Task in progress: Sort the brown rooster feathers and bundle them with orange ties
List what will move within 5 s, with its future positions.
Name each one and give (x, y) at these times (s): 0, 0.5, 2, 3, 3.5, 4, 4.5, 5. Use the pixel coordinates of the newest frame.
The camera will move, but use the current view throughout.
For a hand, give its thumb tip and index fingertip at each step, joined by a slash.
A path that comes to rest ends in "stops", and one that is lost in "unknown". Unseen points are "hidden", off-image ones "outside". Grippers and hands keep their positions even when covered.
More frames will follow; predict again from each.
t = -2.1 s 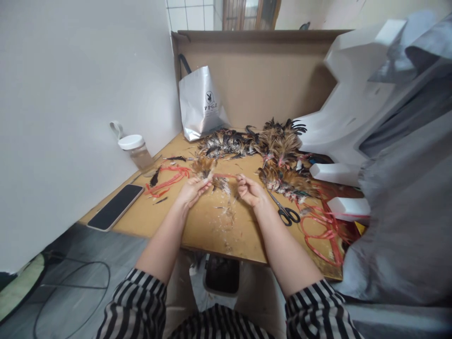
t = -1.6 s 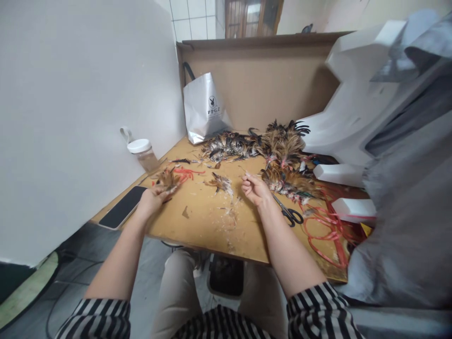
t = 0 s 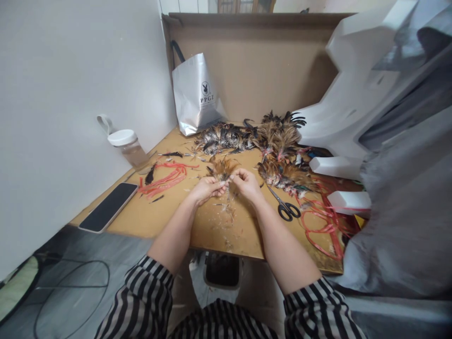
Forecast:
brown rooster feather bundle: (222, 170) (221, 170) (233, 198) (224, 169) (229, 190) (231, 170) (225, 184) (235, 179)
left hand: (226, 184)/(227, 186) (225, 183)/(224, 187) (235, 203)/(231, 209) (222, 178)/(222, 184) (229, 194)/(227, 200) (228, 182)/(230, 184) (225, 187)/(224, 194) (228, 191)/(228, 194)
right hand: (232, 176)/(233, 179) (233, 179)/(232, 182) (233, 191)/(232, 193) (225, 184)/(224, 187) (231, 186)/(231, 190) (231, 180)/(232, 182) (227, 186)/(226, 190) unknown

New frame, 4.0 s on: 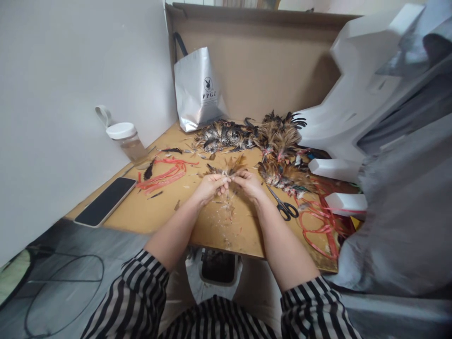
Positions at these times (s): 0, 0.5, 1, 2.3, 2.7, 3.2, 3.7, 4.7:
brown rooster feather bundle: (232, 169) (226, 182) (236, 178) (234, 175) (232, 180) (229, 182) (228, 182) (227, 179)
left hand: (229, 180)/(230, 182) (225, 186)/(224, 192) (228, 190)/(229, 193) (225, 178)/(228, 180) (231, 186)/(230, 190) (230, 188)/(228, 190) (229, 189)/(228, 190) (230, 193)/(227, 192)
right hand: (231, 178)/(232, 180) (228, 184)/(226, 188) unknown

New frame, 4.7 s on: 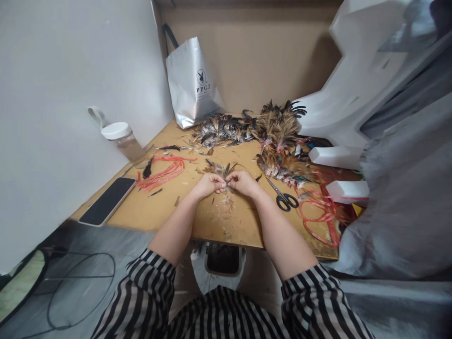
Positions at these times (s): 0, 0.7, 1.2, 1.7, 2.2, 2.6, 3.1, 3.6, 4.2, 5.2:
brown rooster feather bundle: (225, 173) (225, 172) (226, 172) (225, 172) (226, 172) (225, 172) (224, 173) (225, 174) (225, 172) (230, 161)
left hand: (229, 186)/(226, 186) (227, 187)/(225, 183) (227, 188)/(227, 184) (222, 183)/(225, 183) (222, 183)/(224, 183) (222, 183)/(224, 183) (221, 182)/(222, 182) (220, 183)/(220, 184) (229, 181)/(222, 179) (224, 174)/(224, 173)
right hand: (229, 184)/(226, 183) (227, 185)/(225, 187) (229, 185)/(226, 189) (227, 184)/(226, 186) (227, 184)/(226, 185) (227, 183)/(226, 184) (230, 183)/(228, 182) (234, 183)/(232, 182) (230, 181)/(229, 180) (226, 168)/(235, 174)

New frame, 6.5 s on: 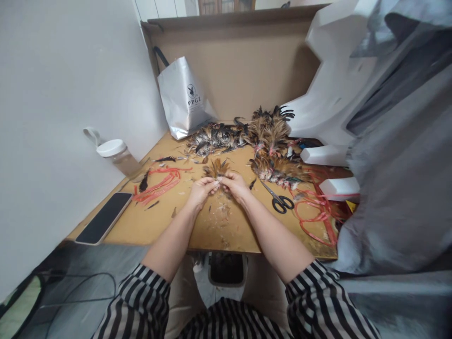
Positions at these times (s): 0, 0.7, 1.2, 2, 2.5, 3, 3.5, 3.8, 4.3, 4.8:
brown rooster feather bundle: (218, 170) (219, 171) (217, 172) (220, 173) (217, 172) (214, 171) (254, 155) (259, 166) (262, 166) (257, 168)
left hand: (219, 183)/(217, 183) (219, 186)/(219, 184) (218, 185)/(218, 184) (219, 184)/(217, 184) (218, 183)/(215, 184) (217, 182)/(213, 183) (218, 183)/(217, 183) (220, 186)/(218, 186) (218, 184)/(216, 185) (204, 175)/(204, 176)
right hand: (217, 178)/(223, 182) (219, 178)/(222, 180) (218, 180)/(224, 182) (220, 181)/(227, 184) (219, 181)/(222, 183) (216, 180)/(221, 182) (254, 162)/(259, 170) (268, 170)/(270, 177) (275, 165)/(276, 164) (251, 164)/(250, 162)

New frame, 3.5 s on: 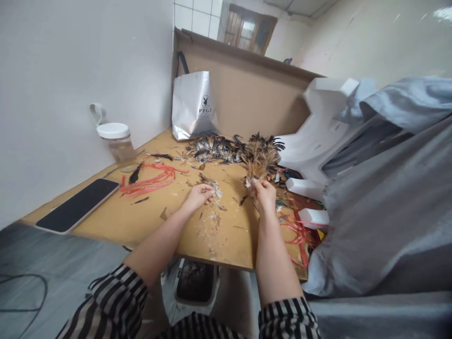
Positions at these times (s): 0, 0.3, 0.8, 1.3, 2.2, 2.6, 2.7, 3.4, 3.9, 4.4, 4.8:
brown rooster feather bundle: (254, 173) (254, 184) (257, 185) stops
small bunch of brown and white feathers: (210, 185) (210, 185) (210, 185) (210, 185) (210, 185) (212, 193) (212, 193) (213, 194) (214, 185) stops
left hand: (216, 192)/(214, 191) (217, 194)/(215, 194) (216, 193)/(213, 193) (204, 181)/(203, 182) (203, 179)/(202, 182) (207, 183)/(205, 185) (207, 183)/(205, 185) (209, 193)/(211, 190) (213, 187)/(212, 187) stops
right hand: (254, 179)/(256, 188) (261, 189)/(262, 196) (269, 186)/(269, 186) (252, 180)/(250, 179) (221, 194)/(220, 198) (219, 193)/(221, 196) (219, 193)/(221, 196) (224, 204)/(223, 204) (216, 186)/(218, 187) stops

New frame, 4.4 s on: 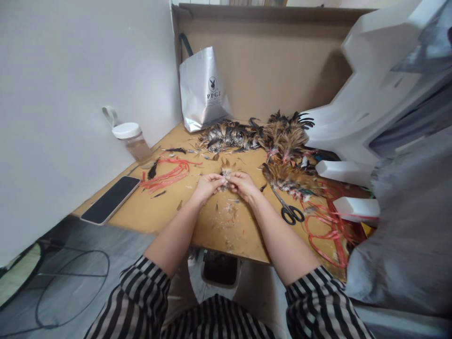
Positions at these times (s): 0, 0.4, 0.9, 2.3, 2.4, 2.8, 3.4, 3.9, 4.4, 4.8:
left hand: (227, 180)/(224, 180) (226, 179)/(224, 180) (226, 180)/(225, 181) (225, 181)/(225, 180) (225, 181)/(226, 181) (226, 182)/(227, 183) (227, 183)/(226, 183) (229, 186)/(228, 187) stops

